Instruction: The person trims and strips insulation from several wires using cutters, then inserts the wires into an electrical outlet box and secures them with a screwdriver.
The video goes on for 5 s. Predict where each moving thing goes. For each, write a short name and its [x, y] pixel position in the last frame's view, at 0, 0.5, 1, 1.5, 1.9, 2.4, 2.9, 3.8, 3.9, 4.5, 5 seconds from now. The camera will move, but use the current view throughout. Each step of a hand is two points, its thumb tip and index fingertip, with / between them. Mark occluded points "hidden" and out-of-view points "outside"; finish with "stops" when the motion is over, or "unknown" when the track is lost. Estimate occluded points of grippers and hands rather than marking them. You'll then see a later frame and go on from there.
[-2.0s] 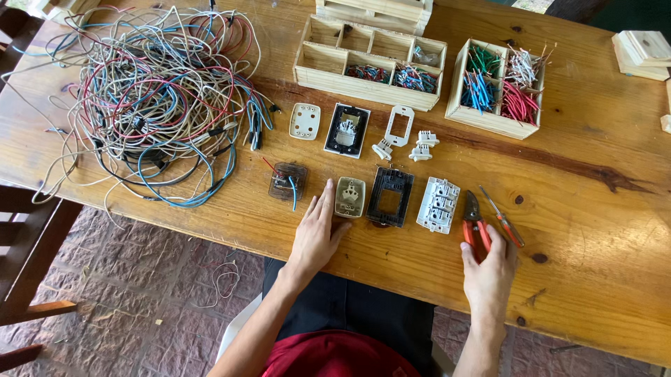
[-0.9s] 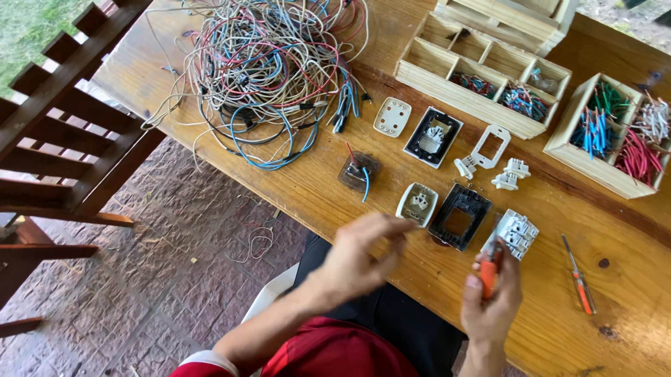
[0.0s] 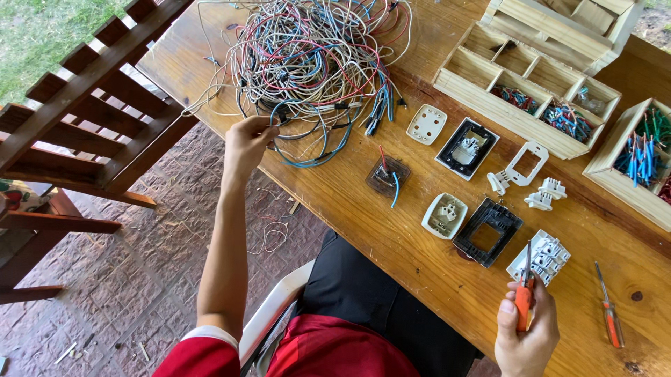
orange-handled cutters: [524, 289] [520, 294] [514, 292] [433, 222] [377, 174] [442, 205] [509, 274] [499, 289] [502, 295] [510, 297] [504, 283]
short blue wire piece: hidden hidden hidden hidden [357, 129] [375, 134] [502, 231] [489, 255] [462, 269] [463, 259] [476, 253]
left hand: [277, 130]/[278, 123] [271, 126]/[261, 107] [297, 170]/[297, 166] [344, 131]/[334, 130] [367, 132]/[363, 127] [374, 130]/[373, 117] [495, 237]/[498, 233] [484, 259]/[485, 262] [484, 264]/[481, 272] [467, 263]/[476, 267] [503, 255]/[506, 243]
right hand: [510, 299]/[527, 278] [506, 303]/[522, 279] [502, 306]/[522, 279] [419, 242]/[455, 211] [365, 194]/[390, 182] [427, 219]/[446, 196] [495, 291]/[526, 265] [484, 304]/[508, 282] [487, 309]/[506, 285] [495, 311]/[520, 284] [492, 299]/[508, 282]

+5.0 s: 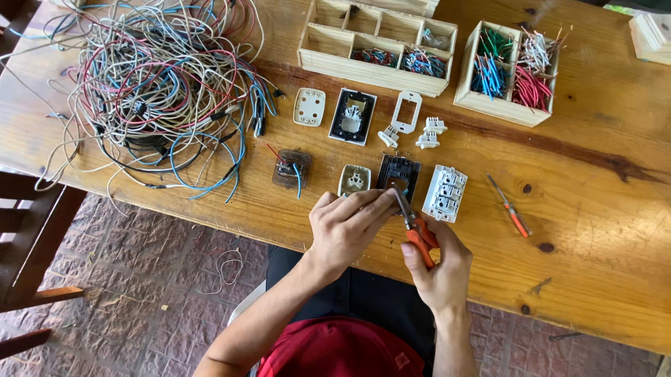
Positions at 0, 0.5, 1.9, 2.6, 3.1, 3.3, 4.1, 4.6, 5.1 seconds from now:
orange-handled cutters: [413, 226] [405, 230] [410, 233] [406, 255] [402, 239] [408, 241] [396, 232] [395, 245] [403, 233]
short blue wire piece: [382, 210] [387, 199] [384, 204] [359, 247] [371, 218] [380, 220] [377, 204] [373, 216] [364, 209]
left hand: [398, 203]/[394, 192] [386, 203]/[381, 199] [379, 213]/[380, 208] [371, 237]/[378, 253] [372, 211]/[372, 201] [382, 222]/[385, 215] [368, 215]/[374, 218] [374, 225]/[362, 235] [392, 220]/[357, 228]
right hand: [406, 245]/[418, 223] [399, 248]/[405, 223] [403, 249]/[412, 224] [399, 277]/[406, 238] [394, 257]/[410, 225] [402, 258]/[412, 229] [386, 249]/[407, 220] [393, 262]/[389, 243] [401, 251]/[392, 228]

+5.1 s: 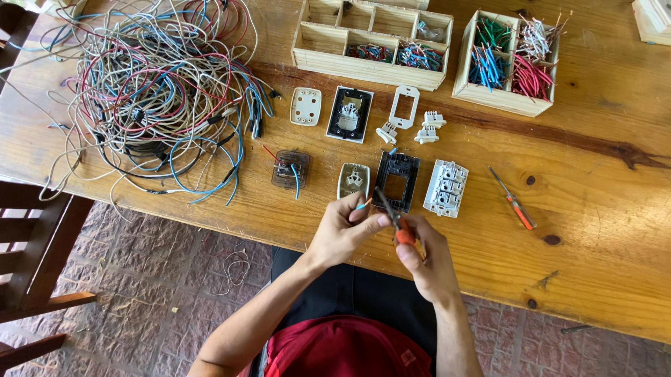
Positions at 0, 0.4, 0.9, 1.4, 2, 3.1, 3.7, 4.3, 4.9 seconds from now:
orange-handled cutters: [401, 228] [429, 219] [404, 223] [441, 199] [444, 215] [492, 208] stops
short blue wire piece: [361, 206] [353, 205] [369, 212] [381, 232] [390, 249] [354, 224] stops
black outlet frame plate: [395, 181] [395, 181] [395, 181] [395, 181] [395, 181] [403, 175] [424, 163] [401, 175] [399, 177]
left hand: [390, 216]/[355, 225] [355, 208]/[362, 216] [394, 223]/[393, 200] [407, 234]/[411, 240] [406, 254]/[379, 262] [367, 223]/[369, 225] stops
right hand: [400, 247]/[391, 224] [428, 236]/[419, 230] [396, 234]/[398, 222] [459, 217]/[415, 200] [455, 243]/[419, 216] [408, 172]/[409, 148] [427, 153]/[432, 137] [409, 173]/[412, 164] [403, 184]/[408, 184]

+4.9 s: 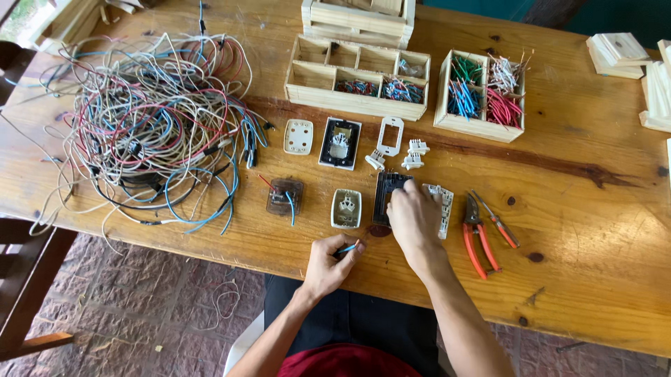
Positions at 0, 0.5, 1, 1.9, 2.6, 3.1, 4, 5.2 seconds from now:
short blue wire piece: [348, 248] [347, 251] [349, 254] hidden hidden [349, 207] hidden [398, 203]
left hand: [361, 246]/[362, 249] [361, 247]/[357, 256] [365, 244]/[361, 247] [340, 221]/[354, 236] [375, 204]/[375, 198] [370, 197]/[372, 192] [365, 178]/[371, 173] [358, 240]/[331, 189]
right hand: [391, 208]/[396, 208] [384, 80]/[390, 81] [359, 76]/[366, 75] [377, 185]/[368, 173] [380, 198]/[380, 193] [384, 193]/[386, 190] [380, 186]/[383, 186] [388, 205]/[405, 189]

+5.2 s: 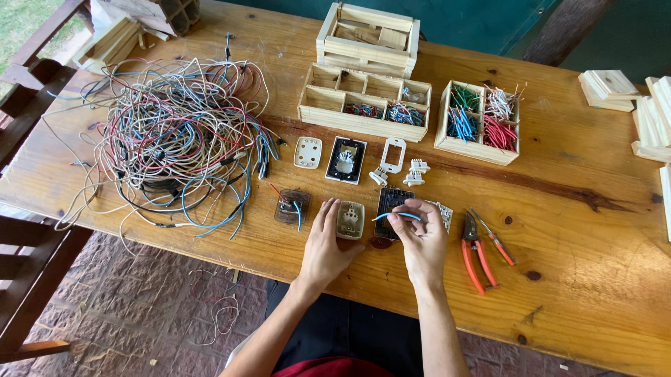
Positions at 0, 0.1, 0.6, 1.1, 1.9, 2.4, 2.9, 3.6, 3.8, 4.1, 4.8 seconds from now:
short blue wire piece: [401, 215] [403, 211] [406, 204] [412, 211] [417, 221] [419, 224] [416, 227] [410, 234] [409, 232] [408, 234] [404, 239]
beige outlet box: [349, 220] [351, 219] [355, 217] [360, 216] [355, 219] [358, 223] [362, 236] [368, 245] stops
left hand: [362, 250]/[338, 200] [361, 244]/[339, 201] [370, 240]/[343, 192] [373, 233]/[344, 185] [379, 248]/[340, 182] [376, 248]/[341, 195] [369, 257]/[342, 219] [372, 265]/[357, 227] [368, 258]/[360, 231] [360, 243]/[364, 237] [360, 243]/[364, 238]
right hand: [391, 216]/[407, 202] [395, 213]/[409, 202] [401, 209]/[409, 190] [402, 214]/[407, 206] [410, 224]/[416, 214] [412, 228]/[419, 220] [406, 231]/[416, 223] [397, 238]/[407, 232] [395, 238]/[404, 229] [392, 238]/[401, 228] [387, 241]/[393, 233]

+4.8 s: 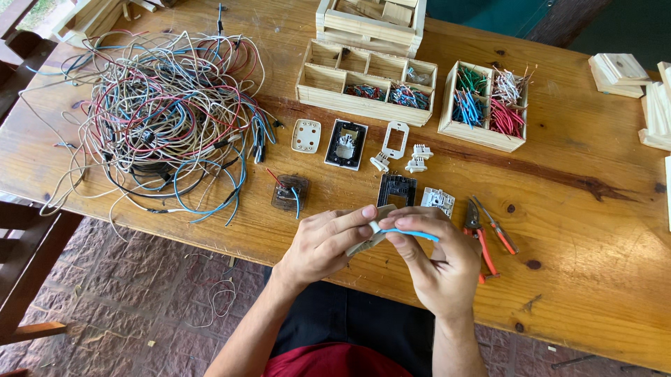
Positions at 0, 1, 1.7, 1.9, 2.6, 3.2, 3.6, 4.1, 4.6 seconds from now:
short blue wire piece: [411, 232] [402, 217] [386, 228] [385, 225] [389, 223] [407, 209] [408, 203] [391, 196] [390, 200]
beige outlet box: [371, 231] [357, 245] [363, 242] [370, 242] [374, 244] [365, 225] [368, 231] [354, 218] [356, 221]
left hand: [362, 234]/[367, 229] [353, 275]/[366, 219] [364, 266]/[367, 221] [369, 259]/[371, 219] [370, 263]/[375, 222] [369, 242]/[361, 207] [364, 244]/[366, 212] [364, 238]/[348, 200] [364, 239]/[349, 204]
right hand: [392, 235]/[399, 226] [392, 219]/[392, 217] [394, 225]/[396, 219] [392, 217]/[397, 219] [379, 208]/[393, 226] [385, 208]/[395, 217] [382, 208]/[388, 217] [377, 206]/[378, 197] [384, 212]/[374, 208]

